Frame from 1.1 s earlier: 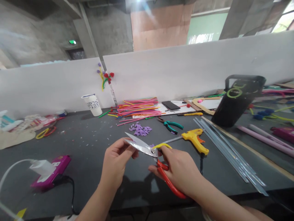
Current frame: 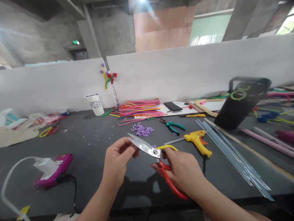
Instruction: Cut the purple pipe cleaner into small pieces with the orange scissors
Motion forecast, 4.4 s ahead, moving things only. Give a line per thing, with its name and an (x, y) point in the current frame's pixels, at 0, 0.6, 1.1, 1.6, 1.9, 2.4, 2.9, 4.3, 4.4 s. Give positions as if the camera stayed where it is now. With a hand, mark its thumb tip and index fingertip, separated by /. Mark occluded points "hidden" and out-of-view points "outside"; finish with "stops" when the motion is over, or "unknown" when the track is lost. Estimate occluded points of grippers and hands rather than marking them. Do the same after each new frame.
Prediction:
small purple pipe cleaner piece: (133, 139) (132, 139) (132, 139) (132, 139) (132, 139) (140, 145) hidden (138, 141) (135, 140)
left hand: (135, 145)/(137, 145) (134, 145)/(137, 144) (134, 145)/(137, 144) (134, 144)/(136, 145) (135, 145)/(136, 145) (140, 145)/(140, 146) (149, 162)/(154, 164) (138, 144)/(137, 144) (136, 143)/(136, 144)
right hand: (155, 162)/(164, 160) (154, 162)/(166, 159) (153, 162)/(165, 160) (153, 163)/(165, 160) (152, 164)/(164, 159) (156, 158)/(163, 162) (158, 158)/(159, 158) stops

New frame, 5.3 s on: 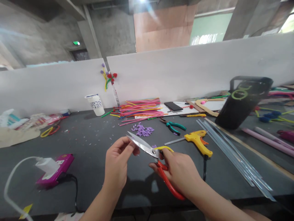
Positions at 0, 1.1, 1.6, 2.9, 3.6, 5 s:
orange and yellow handled scissors: (156, 155) (165, 145) (170, 138) (169, 137) (163, 140) (171, 131)
small purple pipe cleaner piece: (133, 140) (149, 152) (155, 157) (156, 155) (154, 153) hidden
left hand: (134, 142)/(136, 144) (147, 152)/(149, 154) (153, 160)/(155, 164) (157, 157)/(156, 162) (154, 153)/(153, 158) (136, 132)/(138, 134)
right hand: (153, 162)/(162, 160) (156, 153)/(160, 157) (158, 147)/(161, 150) (159, 147)/(160, 151) (154, 149)/(157, 151) (165, 137)/(169, 142)

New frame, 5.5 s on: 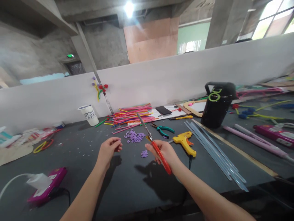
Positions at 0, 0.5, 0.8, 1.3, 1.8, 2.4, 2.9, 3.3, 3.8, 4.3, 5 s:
orange and yellow handled scissors: (152, 141) (146, 154) (148, 147) (150, 146) (146, 153) (144, 157) (140, 162) (139, 165) stops
small purple pipe cleaner piece: (121, 140) (131, 158) (137, 164) (139, 165) (139, 164) (122, 151) (114, 151) (110, 150) stops
left hand: (122, 141)/(121, 141) (132, 158)/(132, 159) (139, 166)/(138, 171) (137, 164)/(135, 176) (140, 167)/(140, 169) (124, 155)/(122, 152) (118, 154)/(119, 151) (114, 153)/(113, 151) (113, 153)/(113, 152) stops
right hand: (146, 146)/(153, 152) (141, 162)/(141, 162) (137, 161)/(138, 162) (140, 160)/(142, 161) (140, 164)/(141, 164) (149, 168)/(144, 163) (139, 176)/(145, 168) (138, 178)/(145, 170) (137, 179)/(145, 170) (136, 179)/(145, 171) (136, 178)/(145, 173)

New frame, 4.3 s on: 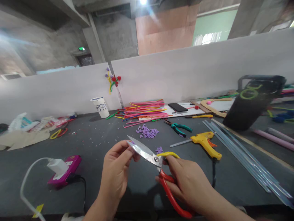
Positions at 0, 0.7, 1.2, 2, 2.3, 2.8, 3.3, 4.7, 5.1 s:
orange and yellow handled scissors: (158, 162) (157, 162) (160, 156) (165, 148) (164, 148) (158, 157) (157, 158) (162, 146) (163, 147)
small purple pipe cleaner piece: (131, 142) (130, 142) (137, 143) (161, 160) (158, 161) (135, 142) (134, 142) (153, 153) (159, 159)
left hand: (135, 147)/(134, 146) (133, 145)/(132, 145) (138, 143)/(138, 146) (161, 162)/(162, 162) (161, 165)/(163, 166) (137, 146)/(137, 147) (136, 145)/(137, 146) (154, 156)/(154, 157) (159, 162)/(161, 164)
right hand: (157, 177)/(164, 168) (156, 176)/(166, 171) (159, 169)/(167, 168) (163, 161)/(164, 161) (159, 160)/(164, 162) (156, 168)/(164, 162) (156, 168)/(164, 162) (158, 157)/(159, 158) (161, 160)/(163, 160)

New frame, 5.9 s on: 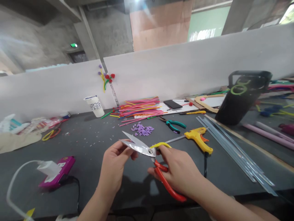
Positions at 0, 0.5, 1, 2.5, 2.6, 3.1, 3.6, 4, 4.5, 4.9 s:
orange and yellow handled scissors: (153, 153) (153, 154) (153, 154) (157, 147) (157, 147) (158, 145) (154, 154) stops
left hand: (133, 146)/(134, 145) (130, 145)/(132, 145) (130, 145)/(132, 145) (153, 165)/(155, 168) (153, 164)/(155, 166) (151, 161)/(155, 163) (133, 144)/(133, 144) (130, 143)/(131, 144) stops
right hand: (150, 170)/(157, 157) (153, 164)/(160, 158) (152, 164)/(161, 159) (154, 161)/(157, 161) (157, 161)/(158, 161) (155, 156)/(157, 156) (149, 166)/(158, 159) (150, 163)/(158, 158) stops

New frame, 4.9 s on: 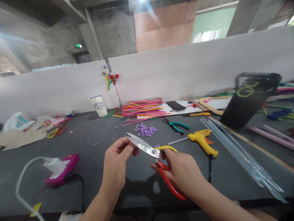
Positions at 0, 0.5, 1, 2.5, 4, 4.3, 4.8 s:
orange and yellow handled scissors: (156, 155) (156, 154) (161, 145) (157, 154) stops
small purple pipe cleaner piece: (132, 140) (132, 140) (148, 149) (135, 141) (131, 140) stops
left hand: (134, 143)/(136, 143) (134, 143)/(134, 140) (148, 154)/(149, 155) (136, 143)/(136, 144) (133, 143)/(134, 144) stops
right hand: (154, 162)/(163, 160) (154, 161)/(165, 163) (156, 155)/(159, 157) (150, 169)/(160, 159) stops

